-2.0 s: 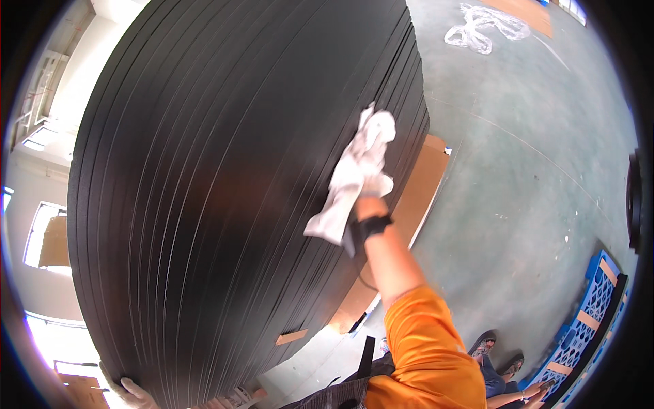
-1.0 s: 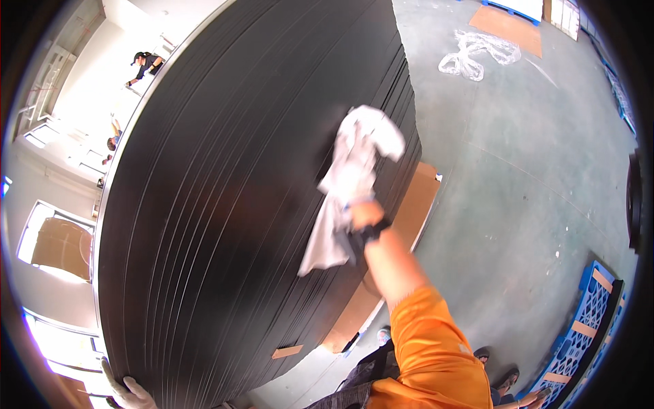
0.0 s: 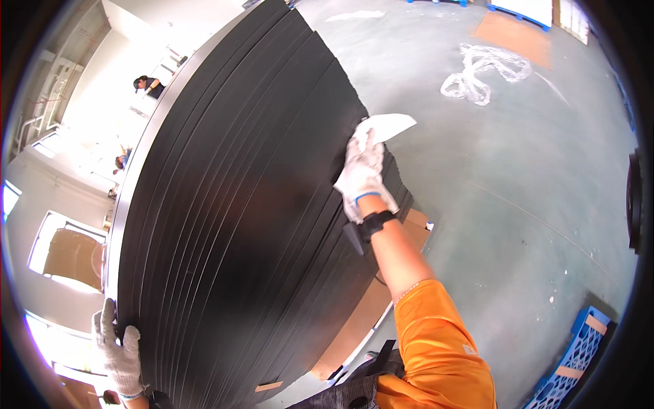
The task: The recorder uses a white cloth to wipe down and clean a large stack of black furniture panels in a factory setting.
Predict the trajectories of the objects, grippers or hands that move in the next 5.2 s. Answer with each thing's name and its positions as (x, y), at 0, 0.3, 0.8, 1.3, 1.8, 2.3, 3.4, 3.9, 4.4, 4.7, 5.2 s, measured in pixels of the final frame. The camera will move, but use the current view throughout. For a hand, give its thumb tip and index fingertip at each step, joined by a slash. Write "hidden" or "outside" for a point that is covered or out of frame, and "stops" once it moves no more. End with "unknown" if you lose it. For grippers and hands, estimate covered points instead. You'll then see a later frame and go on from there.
white cloth: (370, 148) (305, 236) (338, 176) (362, 168) (374, 154) (378, 150) (398, 192) (379, 225) (358, 257) (376, 223) (311, 338)
left hand: (128, 325)/(106, 300) (115, 331)/(101, 304) (106, 330)/(100, 301) (72, 323)/(85, 314) unknown
right hand: (349, 151)/(368, 136) (293, 223)/(272, 221) (301, 183)/(310, 160) (342, 178)/(352, 157) (356, 158)/(369, 147) (361, 151)/(371, 138) (397, 187)/(402, 175) (380, 213)/(389, 205) (317, 276)/(333, 252) (350, 234)/(359, 217) (318, 309)/(327, 304)

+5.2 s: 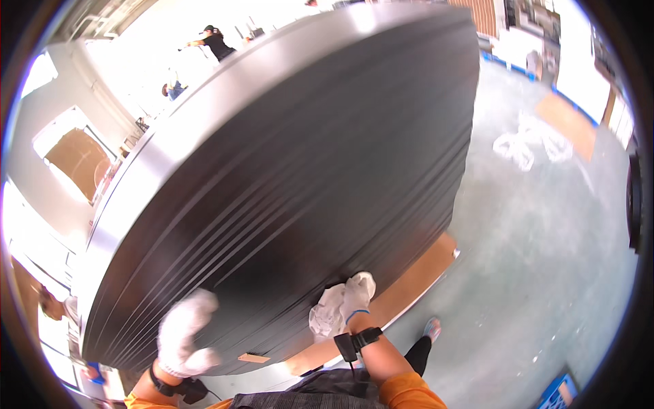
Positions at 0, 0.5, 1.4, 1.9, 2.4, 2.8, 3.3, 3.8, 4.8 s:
white cloth: (335, 307) (348, 298) (357, 309) (321, 294) (328, 312) (390, 258) (345, 306) (303, 322) (383, 238)
left hand: (227, 367)/(211, 305) (298, 338)/(292, 304) (358, 354)/(362, 309) (325, 307)/(339, 292) (339, 316)/(337, 308) (379, 260)/(391, 253) (354, 307)/(358, 302) (312, 320)/(312, 321) (357, 240)/(371, 222)
right hand: (358, 279)/(366, 278) (377, 285)/(359, 270) (360, 333)/(362, 319) (358, 355)/(339, 349) (367, 369)/(351, 363) (370, 377)/(355, 372) (370, 378)/(356, 371) (370, 373)/(354, 367) (383, 383)/(370, 378)

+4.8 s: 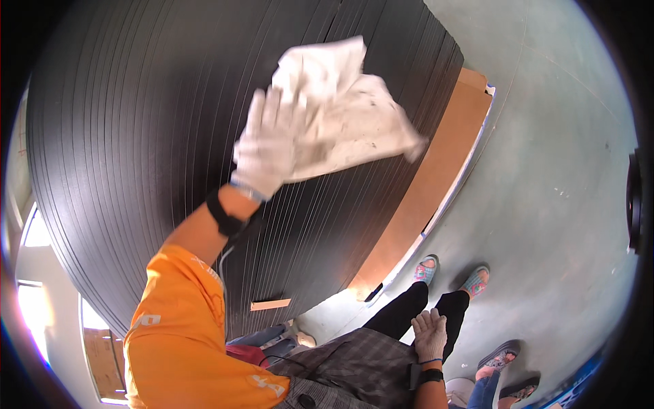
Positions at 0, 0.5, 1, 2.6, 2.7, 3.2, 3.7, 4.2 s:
white cloth: (337, 112) (319, 155) (357, 186) (453, 79) (452, 73) (410, 171) (427, 169) (427, 158)
left hand: (297, 137)/(299, 101) (296, 151)/(303, 119) (347, 180)/(355, 164) (457, 87)/(456, 79) (455, 78)/(455, 71) (420, 164)/(414, 163) (427, 164)/(423, 155) (419, 166)/(421, 154)
right hand: (447, 316)/(431, 309) (464, 314)/(449, 310) (488, 305)/(473, 295) (508, 276)/(492, 270) (509, 273)/(492, 267) (517, 282)/(501, 278) (519, 292)/(504, 288) (509, 319)/(497, 315)

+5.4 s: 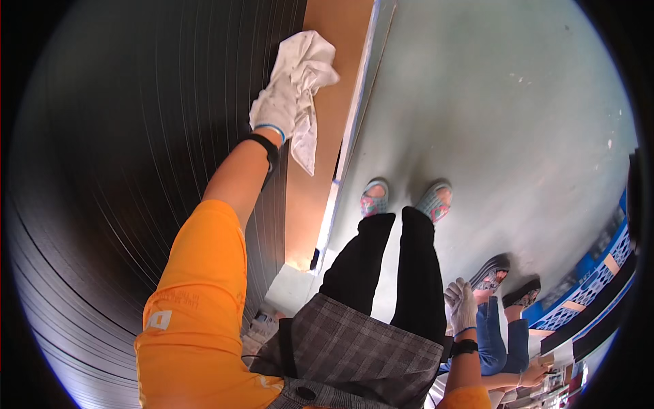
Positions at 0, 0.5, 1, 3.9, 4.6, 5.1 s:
white cloth: (301, 84) (281, 231) (272, 258) (245, 257) (239, 286) (185, 365)
brown cardboard strip: hidden hidden (204, 356) (204, 356) (209, 346) (188, 403)
left hand: (299, 104)/(289, 94) (294, 229)/(291, 215) (273, 261)/(268, 251) (213, 358)/(214, 358) (213, 354)/(215, 353) (214, 357)/(214, 348)
right hand: (467, 282)/(456, 280) (459, 313)/(450, 311) (394, 332)/(386, 324) (245, 271)/(245, 256) (233, 300)/(234, 287) (195, 370)/(188, 368)

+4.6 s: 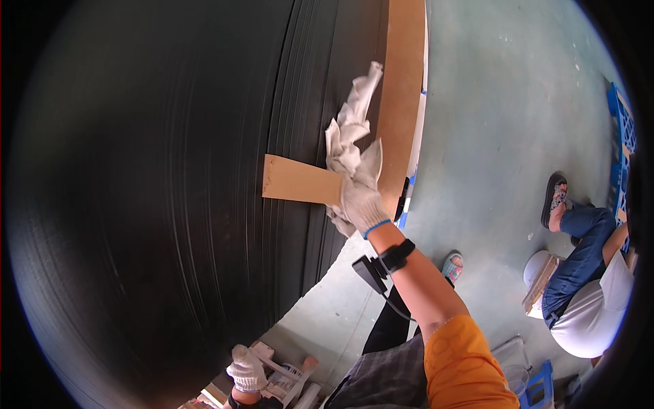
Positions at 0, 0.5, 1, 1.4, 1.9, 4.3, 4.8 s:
white cloth: (353, 141) (252, 140) (284, 290) (287, 205) (317, 116) (90, 297) (270, 356)
brown cardboard strip: (304, 181) (180, 271) hidden hidden hidden (368, 278) (368, 278)
left hand: (238, 341)/(241, 343) (247, 326)/(248, 321) (260, 322)/(255, 315) (263, 329)/(250, 316) (268, 335)/(253, 325) (331, 402)/(319, 385) (335, 406)/(328, 395)
right hand: (334, 170)/(334, 162) (229, 251)/(231, 196) (265, 311)/(255, 292) (256, 237)/(265, 198) (303, 145)/(321, 110) (57, 264)/(108, 305) (218, 333)/(236, 340)

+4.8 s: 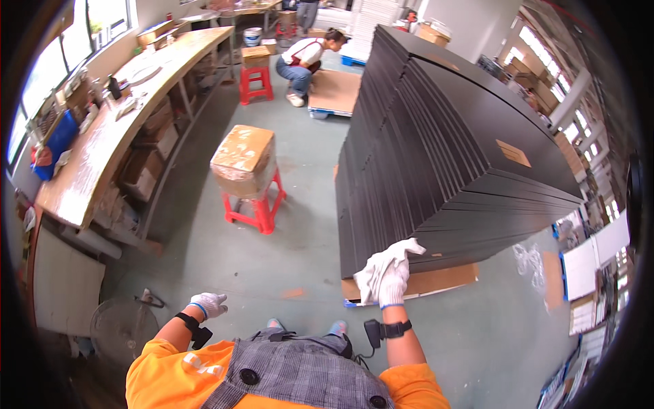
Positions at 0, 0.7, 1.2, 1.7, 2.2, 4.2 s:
white cloth: (384, 266) (471, 223) (462, 187) (409, 93) (357, 118) (207, 67)
left hand: (226, 310)/(222, 298) (223, 298)/(218, 287) (183, 248)/(181, 245) (180, 246)/(179, 244) (181, 276)/(179, 279) (210, 68)/(213, 63)
right hand: (409, 248)/(395, 251) (453, 214)/(458, 203) (426, 170)/(446, 148) (392, 96)/(396, 77) (335, 124)/(340, 123) (210, 64)/(205, 69)

